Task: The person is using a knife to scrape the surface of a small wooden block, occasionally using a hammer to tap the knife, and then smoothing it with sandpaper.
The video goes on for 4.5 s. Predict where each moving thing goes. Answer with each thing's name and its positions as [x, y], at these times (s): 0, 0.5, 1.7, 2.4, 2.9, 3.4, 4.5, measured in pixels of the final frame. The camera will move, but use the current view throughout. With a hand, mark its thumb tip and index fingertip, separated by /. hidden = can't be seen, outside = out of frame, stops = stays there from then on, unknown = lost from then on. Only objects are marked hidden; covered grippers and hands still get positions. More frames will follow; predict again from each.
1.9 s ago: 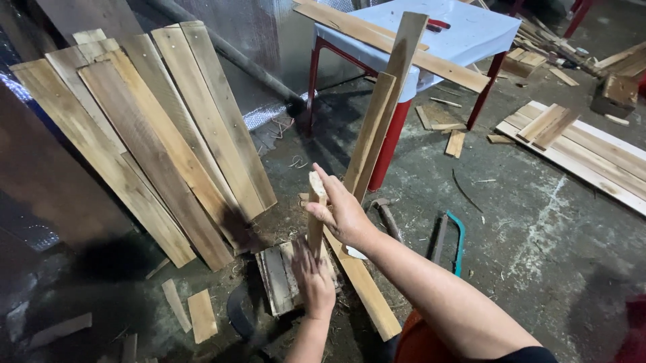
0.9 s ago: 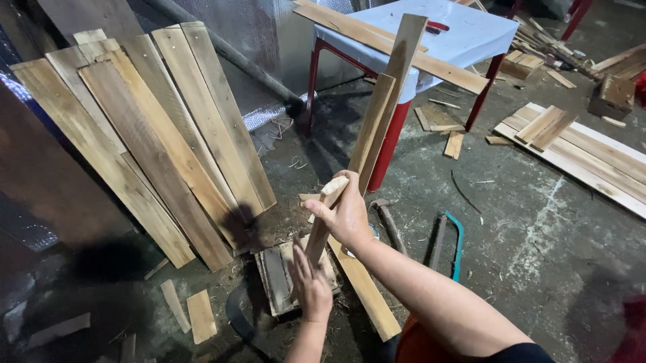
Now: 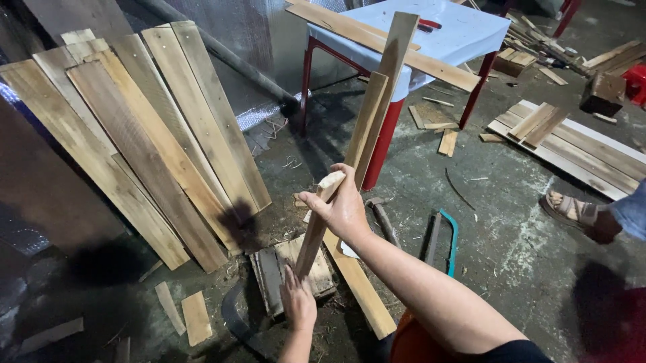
left hand: [304, 278]/[287, 265] [307, 268]/[290, 251] [317, 253]/[302, 229] [316, 255]/[303, 233] [304, 281]/[288, 272] [307, 281]/[289, 268] [317, 258]/[305, 239]

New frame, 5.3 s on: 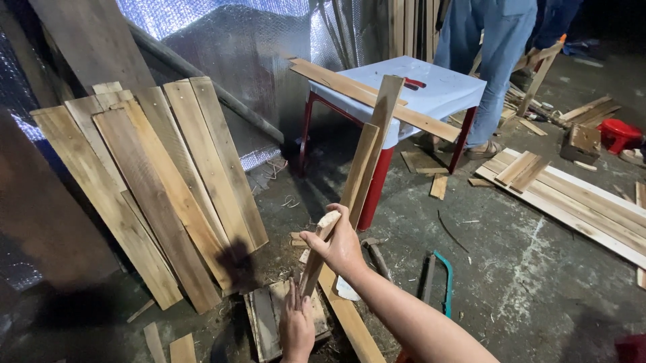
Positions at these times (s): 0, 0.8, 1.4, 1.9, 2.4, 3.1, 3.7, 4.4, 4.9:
left hand: [306, 301]/[291, 281] [308, 298]/[296, 284] [302, 313]/[284, 298] [301, 309]/[289, 286] [312, 295]/[297, 273] [313, 291]/[300, 273] stops

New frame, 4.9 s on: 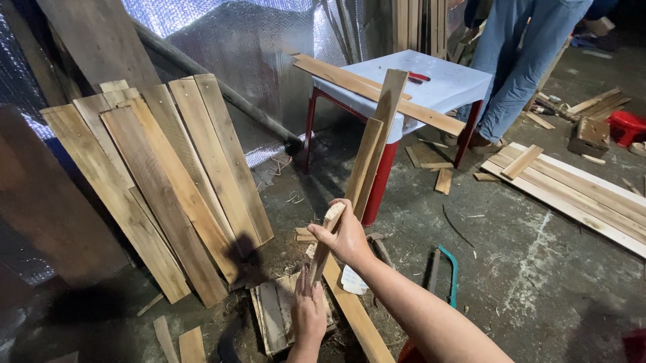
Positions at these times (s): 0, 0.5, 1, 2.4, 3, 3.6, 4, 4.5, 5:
small dark sandpaper piece: [312, 269] [312, 270] [311, 268] [311, 268] [305, 283] [309, 265] hidden hidden hidden
left hand: [317, 285]/[308, 268] [317, 286]/[310, 271] [316, 285]/[310, 271] [315, 288]/[305, 263] [311, 303]/[302, 277] [315, 295]/[303, 271] [305, 317]/[292, 299] [316, 296]/[298, 274] [306, 313]/[301, 306]

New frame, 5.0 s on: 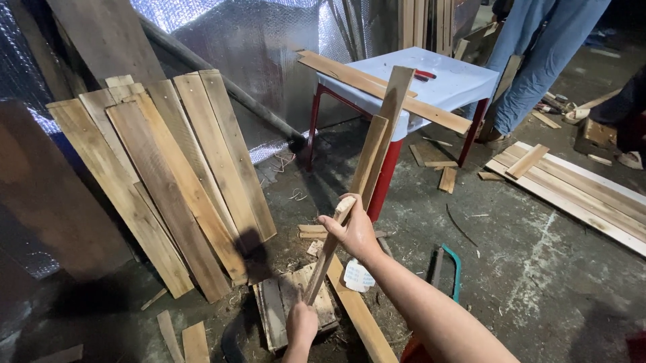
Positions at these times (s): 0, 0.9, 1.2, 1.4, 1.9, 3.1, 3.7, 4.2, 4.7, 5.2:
left hand: [308, 310]/[303, 303] [306, 314]/[306, 313] [315, 293]/[307, 267] [313, 296]/[306, 272] [314, 295]/[306, 263] [310, 307]/[301, 287] [309, 311]/[297, 292] [325, 292]/[309, 267] [305, 319]/[294, 301] [312, 302]/[312, 301]

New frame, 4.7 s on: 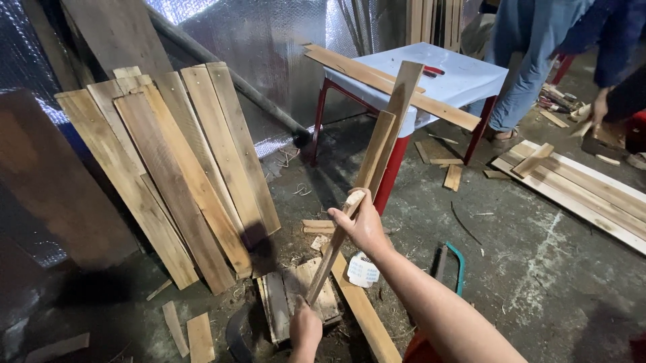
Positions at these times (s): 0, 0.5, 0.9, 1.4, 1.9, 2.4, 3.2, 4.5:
left hand: [307, 312]/[296, 295] [314, 296]/[314, 295] [311, 303]/[312, 304] [311, 304]/[310, 304] [310, 305]/[311, 305] [313, 304]/[312, 306] [313, 303]/[312, 305] [316, 291]/[317, 291]

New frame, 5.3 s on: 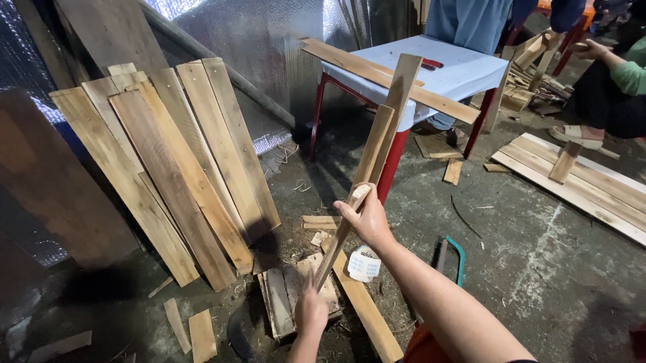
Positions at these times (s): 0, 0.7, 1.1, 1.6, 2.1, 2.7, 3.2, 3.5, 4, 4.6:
narrow wooden slat: [337, 241] [332, 244] [337, 240] [332, 239] [326, 241] [323, 250] [318, 255] [316, 245] stops
left hand: [312, 297]/[309, 261] [306, 314]/[298, 293] [330, 280]/[317, 256] [325, 279]/[321, 262] [316, 277]/[320, 256] [311, 303]/[314, 298] [313, 311]/[315, 297] [311, 274]/[300, 246] [311, 302]/[314, 303] [318, 271]/[322, 256]
right hand: [337, 204]/[355, 191] [336, 202]/[358, 189] [334, 205]/[355, 191] [324, 213]/[345, 194] [320, 222]/[339, 195] [320, 223]/[336, 195] [326, 239]/[311, 192] [326, 238]/[299, 196] [336, 224]/[307, 189] [331, 235]/[307, 204]

